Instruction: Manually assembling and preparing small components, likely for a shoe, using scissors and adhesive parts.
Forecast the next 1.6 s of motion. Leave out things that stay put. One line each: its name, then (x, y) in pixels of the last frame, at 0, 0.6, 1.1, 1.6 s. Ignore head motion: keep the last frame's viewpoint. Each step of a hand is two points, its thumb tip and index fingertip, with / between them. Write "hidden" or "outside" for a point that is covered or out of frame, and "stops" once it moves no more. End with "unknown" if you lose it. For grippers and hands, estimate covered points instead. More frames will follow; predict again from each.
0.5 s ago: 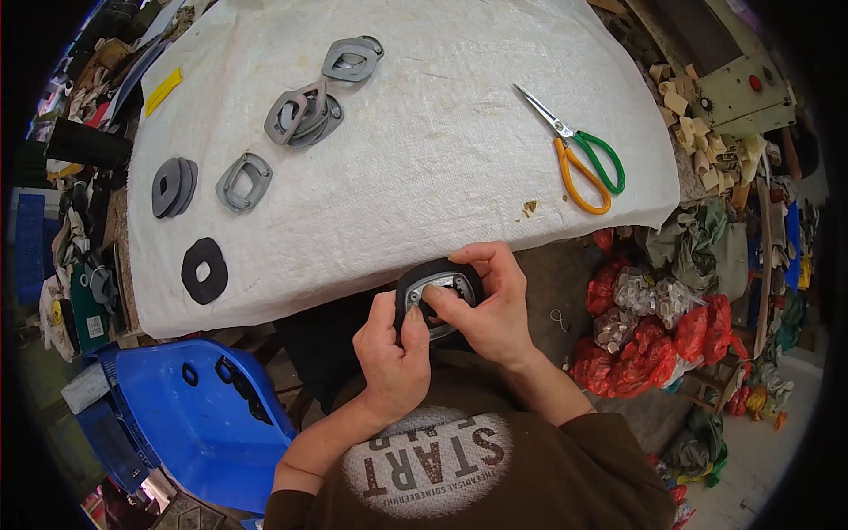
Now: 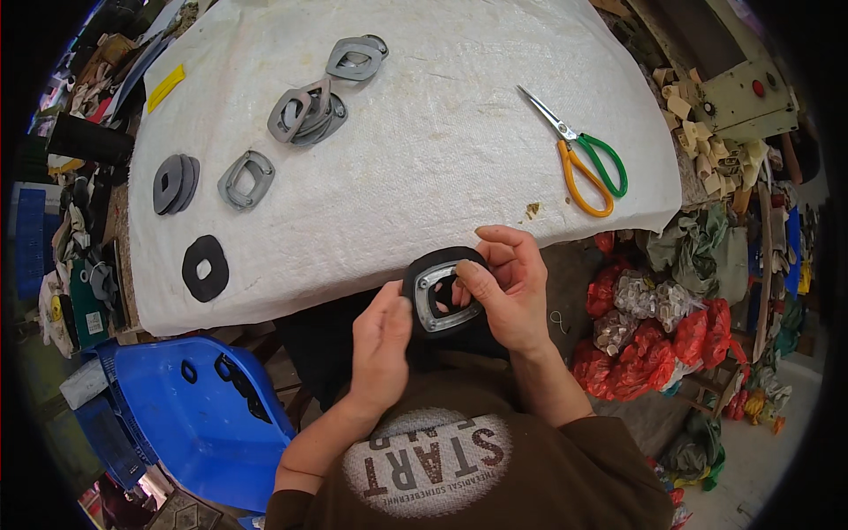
gray metal buckle frame with black fabric backing: (445, 291) (440, 304) (426, 291) (397, 279)
left hand: (408, 298)/(421, 284) (416, 306)/(439, 306) (398, 293)/(422, 286) (373, 289)/(388, 290)
right hand: (462, 270)/(477, 231) (458, 283)/(478, 234) (527, 236)/(522, 210) (601, 198)/(612, 151)

